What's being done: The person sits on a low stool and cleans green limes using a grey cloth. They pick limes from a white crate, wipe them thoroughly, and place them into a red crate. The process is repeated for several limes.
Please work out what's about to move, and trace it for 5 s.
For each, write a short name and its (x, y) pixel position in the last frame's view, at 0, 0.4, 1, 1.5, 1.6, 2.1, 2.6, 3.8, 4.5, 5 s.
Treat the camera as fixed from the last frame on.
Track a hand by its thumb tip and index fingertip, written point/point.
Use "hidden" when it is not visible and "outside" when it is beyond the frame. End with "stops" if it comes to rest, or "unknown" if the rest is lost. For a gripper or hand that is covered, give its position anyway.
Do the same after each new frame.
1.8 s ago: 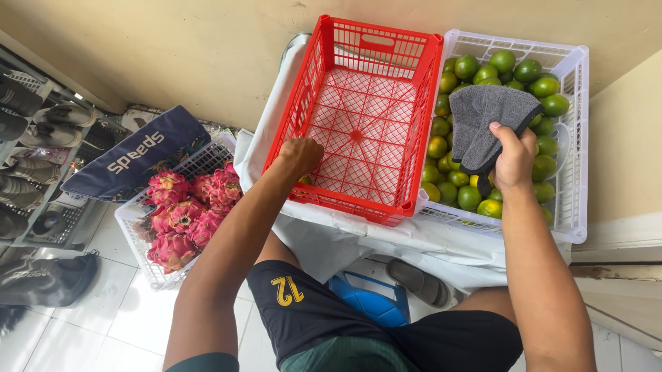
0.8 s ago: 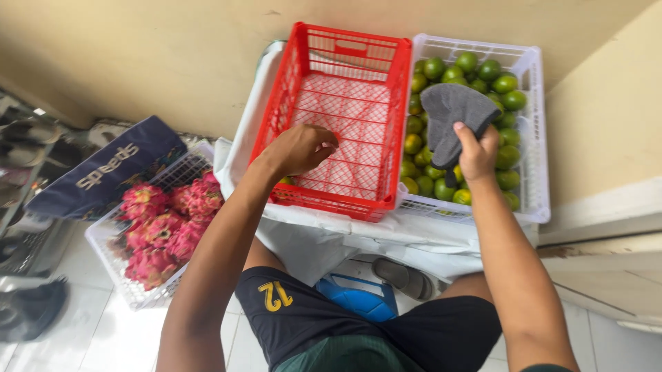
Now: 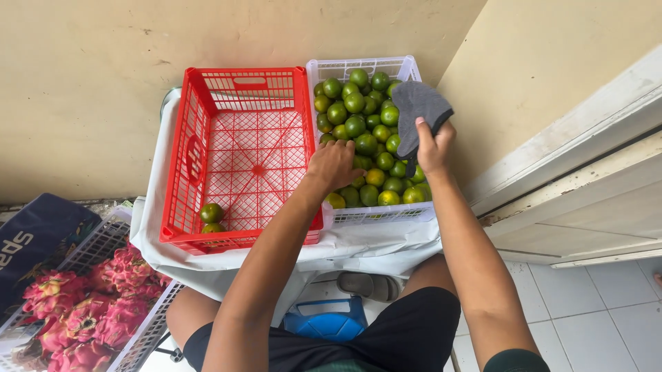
grey cloth: (418, 114) (401, 115) (336, 120) (359, 120) (359, 122) (354, 115) (358, 115) (349, 123) (357, 134) (364, 104)
yellow-green lime: (358, 163) (357, 147) (330, 139) (339, 118) (335, 117) (346, 127) (345, 127) (331, 112) stops
left hand: (363, 174)/(349, 154) (362, 163)/(355, 135) (346, 140)/(332, 122) (348, 129)/(330, 112) (344, 125)/(322, 110) (353, 138)/(339, 120) (353, 138)/(341, 100) (340, 122)/(320, 99) stops
right hand: (420, 121)/(420, 111) (403, 124)/(405, 112) (331, 125)/(326, 108) (343, 103)/(344, 120) (348, 110)/(350, 129) (350, 106)/(347, 113) (365, 103)/(358, 100) (357, 141)/(337, 118) (367, 146)/(361, 108) (351, 120)/(368, 86)

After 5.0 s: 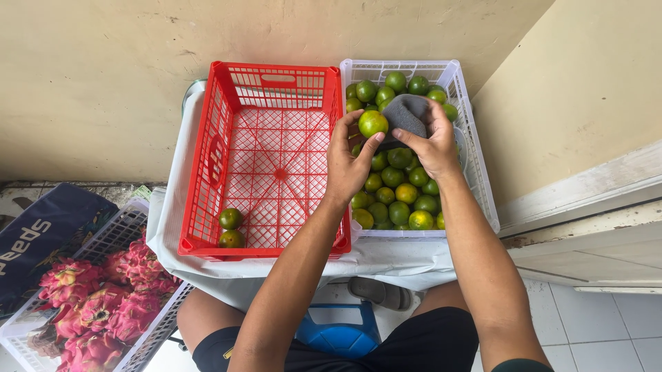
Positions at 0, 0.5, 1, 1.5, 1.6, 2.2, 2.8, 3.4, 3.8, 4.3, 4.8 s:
grey cloth: (407, 117) (395, 129) (410, 120) (409, 124) (409, 127) (401, 129) (405, 122) (398, 129) (399, 126) (398, 128) (399, 132)
left hand: (382, 136)/(363, 111) (376, 131)/(354, 114) (387, 139)/(375, 109) (380, 140)/(376, 105) (381, 139)/(374, 105) (376, 134)/(364, 110) (374, 135)/(363, 109) (362, 138)/(361, 111) (367, 128)/(361, 112) (372, 127)/(366, 108) (367, 130)/(366, 110)
right hand: (390, 133)/(413, 97) (386, 137)/(393, 105) (399, 123)/(411, 101) (401, 128)/(415, 108) (399, 129)/(415, 106) (394, 128)/(403, 108) (394, 125)/(417, 104) (391, 131)/(406, 108) (393, 126)/(407, 103) (391, 131)/(403, 109) (391, 134)/(402, 111)

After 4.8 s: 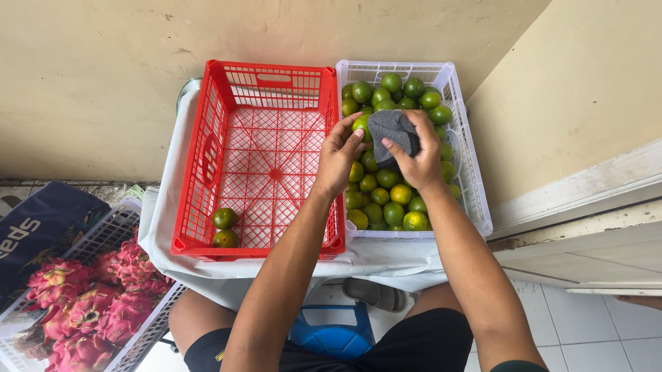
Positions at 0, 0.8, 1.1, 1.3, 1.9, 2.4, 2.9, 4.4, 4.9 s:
left hand: (362, 130)/(361, 111) (373, 140)/(362, 113) (371, 139)/(355, 114) (370, 136)/(359, 115) (363, 128)/(359, 116) (371, 140)/(358, 114) (371, 148)/(368, 119) (377, 147)/(369, 123) (375, 145)/(364, 119)
right hand: (385, 135)/(397, 112) (388, 128)/(402, 106) (388, 126)/(403, 104) (387, 130)/(402, 106) (375, 146)/(388, 122) (391, 130)/(400, 108) (387, 132)/(400, 110) (396, 129)/(411, 109) (394, 133)/(406, 111)

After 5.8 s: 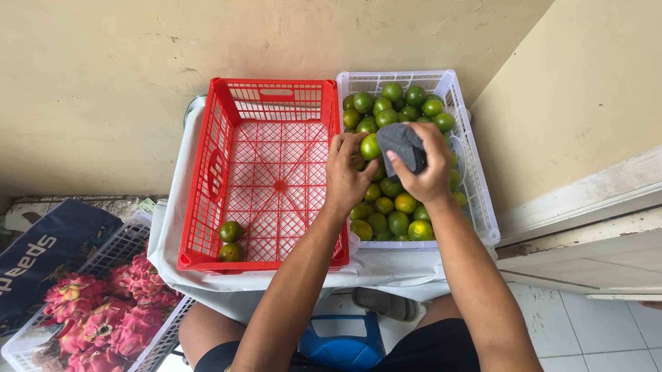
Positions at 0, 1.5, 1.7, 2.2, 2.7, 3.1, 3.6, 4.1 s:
yellow-green lime: (370, 147) (371, 150) (371, 149) (375, 148) (381, 151) stops
left hand: (376, 159)/(367, 133) (378, 158)/(373, 136) (381, 163)/(363, 133) (381, 161)/(370, 133) (384, 164)/(379, 132) (385, 172)/(381, 146) (386, 167)/(374, 142) (384, 169)/(383, 139)

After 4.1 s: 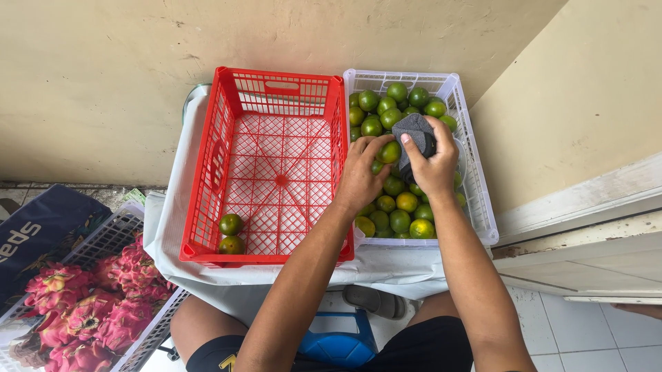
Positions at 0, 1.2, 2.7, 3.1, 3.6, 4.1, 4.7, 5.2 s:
grey cloth: (414, 137) (407, 146) (416, 144) (414, 139) (403, 151) (414, 140) stops
left hand: (389, 166)/(391, 136) (388, 164)/(381, 138) (385, 164)/(381, 130) (391, 165)/(373, 131) (386, 169)/(374, 132) (391, 169)/(380, 134) (392, 165)/(387, 140) (389, 162)/(387, 138)
right hand: (407, 134)/(419, 119) (397, 145)/(409, 124) (407, 140)/(416, 122) (403, 140)/(419, 119) (394, 153)/(402, 131) (405, 139)/(417, 122) stops

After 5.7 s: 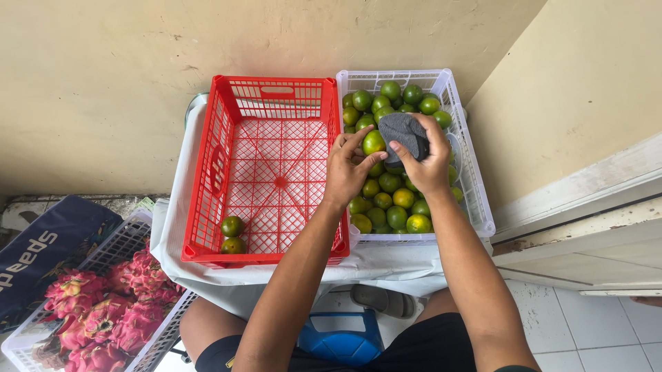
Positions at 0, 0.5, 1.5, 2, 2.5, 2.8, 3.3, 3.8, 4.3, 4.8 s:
yellow-green lime: (374, 144) (371, 144) (376, 145) (380, 153) (376, 150) (378, 148) (380, 149) (333, 128) (240, 189) hidden
left hand: (382, 154)/(368, 127) (383, 155)/(367, 129) (380, 161)/(372, 129) (386, 167)/(376, 128) (381, 164)/(372, 134) (383, 159)/(378, 135) (383, 164)/(378, 135) (344, 140)/(334, 111) (249, 200)/(240, 176) (240, 208)/(246, 195)

